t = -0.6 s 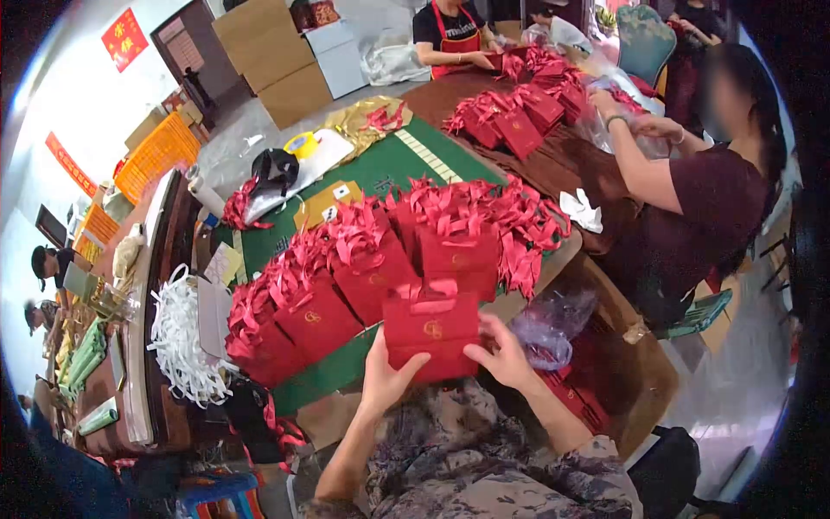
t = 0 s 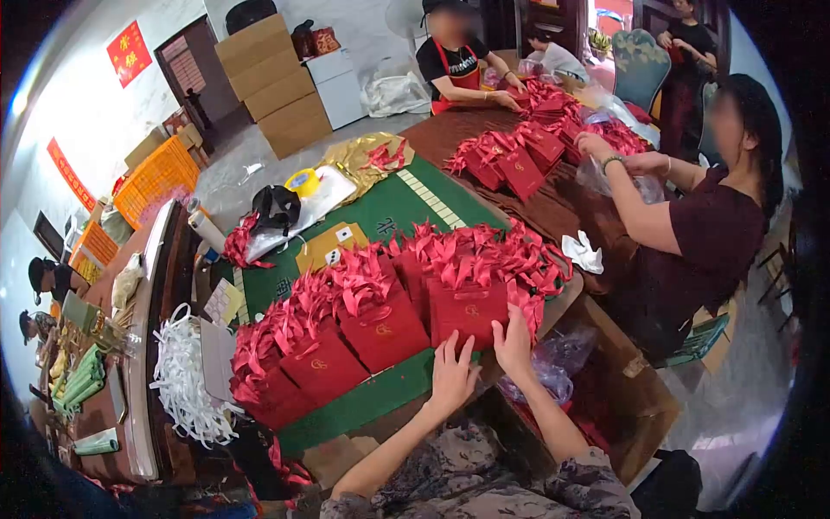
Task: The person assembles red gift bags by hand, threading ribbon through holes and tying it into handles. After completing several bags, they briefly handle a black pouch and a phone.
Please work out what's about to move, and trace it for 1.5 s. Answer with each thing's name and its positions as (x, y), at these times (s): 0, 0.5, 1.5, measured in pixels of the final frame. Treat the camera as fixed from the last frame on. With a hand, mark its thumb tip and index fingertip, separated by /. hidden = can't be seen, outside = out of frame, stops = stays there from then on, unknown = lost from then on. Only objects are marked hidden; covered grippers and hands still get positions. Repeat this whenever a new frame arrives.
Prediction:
red gift bag with ribbon handles and gold logo: (468, 315) (456, 293) (450, 282)
left hand: (476, 367)/(472, 336) (482, 348)/(468, 320) (473, 346)/(460, 314)
right hand: (497, 321)/(509, 304) (483, 294)/(492, 275) (470, 296)/(481, 271)

